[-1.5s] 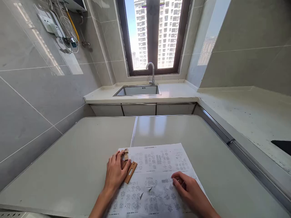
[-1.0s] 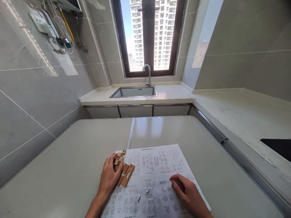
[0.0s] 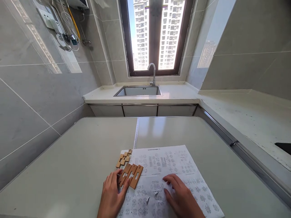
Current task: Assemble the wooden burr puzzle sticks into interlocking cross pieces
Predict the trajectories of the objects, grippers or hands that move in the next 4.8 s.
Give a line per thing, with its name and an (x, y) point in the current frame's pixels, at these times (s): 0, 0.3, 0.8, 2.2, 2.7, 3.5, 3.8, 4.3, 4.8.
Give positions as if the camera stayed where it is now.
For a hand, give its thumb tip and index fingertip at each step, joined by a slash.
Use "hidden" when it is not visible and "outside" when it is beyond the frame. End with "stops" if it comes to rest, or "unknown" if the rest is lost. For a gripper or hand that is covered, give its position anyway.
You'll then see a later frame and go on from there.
brown notched wooden slat: (124, 174) (127, 174) (128, 174) (152, 164) (151, 165) (151, 166) (151, 166) stops
brown wooden slat with closed slot: (136, 177) (139, 179) (142, 181) (160, 158) (159, 160) (158, 159) (158, 160) (158, 161) (154, 166)
left hand: (129, 179)/(124, 172) (128, 181)/(125, 174) (126, 181)/(123, 182) (147, 164)/(147, 173) (146, 163)/(150, 167) (146, 163)/(151, 165) (147, 164)/(151, 166) (147, 164)/(151, 166) (148, 166)/(153, 168)
right hand: (166, 190)/(162, 182) (141, 195)/(142, 169) (141, 190)/(143, 169) (164, 168)/(158, 152) (164, 172)/(157, 154) (162, 173)/(158, 154) (163, 174)/(157, 155) (162, 176)/(156, 156) (158, 182)/(154, 154)

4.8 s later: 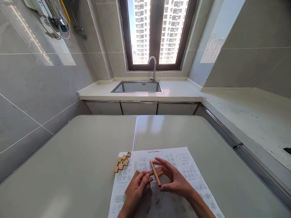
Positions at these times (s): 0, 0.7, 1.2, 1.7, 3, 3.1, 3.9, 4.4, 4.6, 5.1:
brown notched wooden slat: (153, 173) (153, 173) (153, 174) (146, 167) (144, 159) (145, 157) (146, 158) (143, 159) stops
brown notched wooden slat: (131, 182) (131, 182) (131, 182) hidden (151, 187) (151, 191) (154, 184) (156, 190) (157, 183) (167, 168)
brown wooden slat with closed slot: (156, 174) (156, 174) (156, 174) (147, 168) (144, 157) (145, 155) (146, 156) stops
left hand: (150, 174)/(154, 174) (150, 175)/(155, 176) (150, 175)/(155, 175) (141, 171)/(147, 169) (148, 162)/(149, 164) (148, 160)/(149, 161) (149, 162)/(150, 162) stops
right hand: (160, 193)/(155, 160) (161, 192)/(153, 163) (160, 192)/(154, 164) (166, 179)/(155, 162) (153, 201)/(147, 173) (152, 199)/(149, 177) (155, 191)/(152, 179) (157, 189)/(157, 187) (156, 184)/(159, 184) (166, 166)/(167, 169)

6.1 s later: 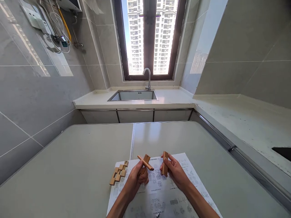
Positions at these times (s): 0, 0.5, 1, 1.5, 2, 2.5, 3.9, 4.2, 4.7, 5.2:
brown notched wooden slat: (145, 163) (143, 163) (147, 165) (146, 166) (144, 169) (150, 165) (151, 165) (151, 165) (152, 166) (153, 167)
brown notched wooden slat: (165, 163) (160, 162) (155, 161) (153, 166) (151, 170) (155, 164) stops
brown wooden slat with closed slot: (145, 163) (144, 160) (147, 162) (145, 163) (143, 166) (149, 162) (150, 161) (149, 161) (150, 162) (151, 164)
left hand: (142, 160)/(146, 170) (141, 159)/(146, 169) (149, 167)/(151, 171) (151, 175)/(148, 175) (153, 182)/(152, 176) (152, 171)/(153, 175) (150, 169)/(154, 169) (150, 169)/(153, 172) (151, 170)/(154, 176) (152, 171)/(156, 179)
right hand: (164, 158)/(161, 158) (163, 163)/(162, 163) (162, 161)/(155, 160) (158, 165)/(152, 164) (156, 170)/(149, 168) (161, 163)/(156, 162) (161, 163)/(158, 160) (159, 164)/(155, 165) (160, 163)/(156, 163) (159, 165)/(157, 166)

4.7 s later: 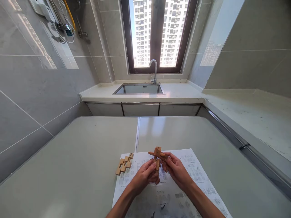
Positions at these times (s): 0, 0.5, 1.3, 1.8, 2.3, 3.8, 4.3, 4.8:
brown notched wooden slat: (157, 159) (158, 160) (156, 158) (175, 142) (184, 144) (186, 146) stops
brown notched wooden slat: (162, 156) (162, 156) (159, 158) (177, 143) (183, 145) stops
brown wooden slat with closed slot: (156, 154) (157, 156) (158, 157) (176, 142) (183, 144) (186, 146) stops
pale notched wooden stick: (120, 167) (120, 167) (120, 167) (120, 167) (120, 167) hidden (138, 164) (152, 166)
pale notched wooden stick: (125, 164) (125, 164) (125, 164) (125, 164) (125, 164) hidden (140, 163) (154, 166)
pale notched wooden stick: (130, 160) (130, 160) (130, 160) (130, 160) (130, 160) (131, 162) (142, 160) (161, 167)
left hand: (156, 162)/(159, 169) (157, 164)/(161, 171) (150, 156)/(156, 168) (149, 156)/(156, 165) (150, 158)/(156, 165) (136, 165)/(136, 154) (143, 163)/(145, 155) (161, 168)/(159, 156)
right hand: (165, 156)/(161, 156) (165, 158)/(162, 159) (163, 161)/(158, 163) (178, 147)/(176, 149) (183, 147)/(181, 145) (164, 157)/(164, 161) stops

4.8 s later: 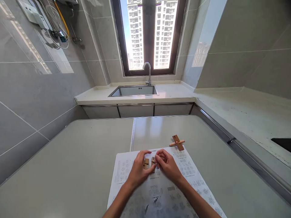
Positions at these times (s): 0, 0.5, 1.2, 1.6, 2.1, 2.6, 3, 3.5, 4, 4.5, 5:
pale notched wooden stick: (144, 163) (142, 169) (144, 156) (146, 156) (146, 158) (148, 159) (148, 159) (149, 161) stops
pale notched wooden stick: (153, 163) (153, 165) (157, 152) (155, 150) (150, 156) (150, 158) stops
left hand: (154, 165)/(152, 154) (142, 181)/(144, 161) (147, 166)/(144, 150) (148, 166)/(145, 151) (149, 166)/(147, 152) (151, 169)/(149, 153) (151, 169)/(150, 154) (151, 171)/(151, 154) stops
right hand: (156, 155)/(156, 158) (153, 177)/(151, 158) (159, 157)/(156, 144) (159, 154)/(155, 150) (156, 158)/(154, 155) stops

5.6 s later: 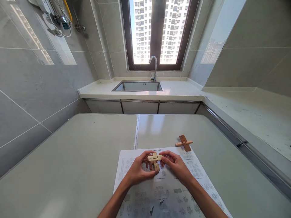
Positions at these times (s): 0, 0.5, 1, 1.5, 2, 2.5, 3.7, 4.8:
pale notched wooden stick: (156, 162) (150, 153) (149, 152) (151, 154) (155, 159) (159, 163) (160, 160) (174, 145)
pale notched wooden stick: (151, 167) (151, 167) (155, 164) (161, 157) (162, 160) (161, 161) (161, 159) (174, 146)
pale notched wooden stick: (155, 157) (148, 149) (148, 149) (150, 150) (154, 155) (157, 160) (159, 160) (174, 145)
left hand: (156, 173)/(157, 155) (153, 161)/(148, 148) (153, 160)/(148, 147) (154, 163)/(149, 148) (157, 168)/(155, 152) (160, 173)/(159, 156) (160, 172)/(157, 152) (157, 165)/(157, 156)
right hand: (162, 157)/(159, 156) (158, 162)/(158, 154) (155, 174)/(154, 157) (162, 162)/(157, 152) (163, 160)/(156, 159) (161, 166)/(155, 165) (164, 153)/(164, 164) (174, 147)/(174, 148)

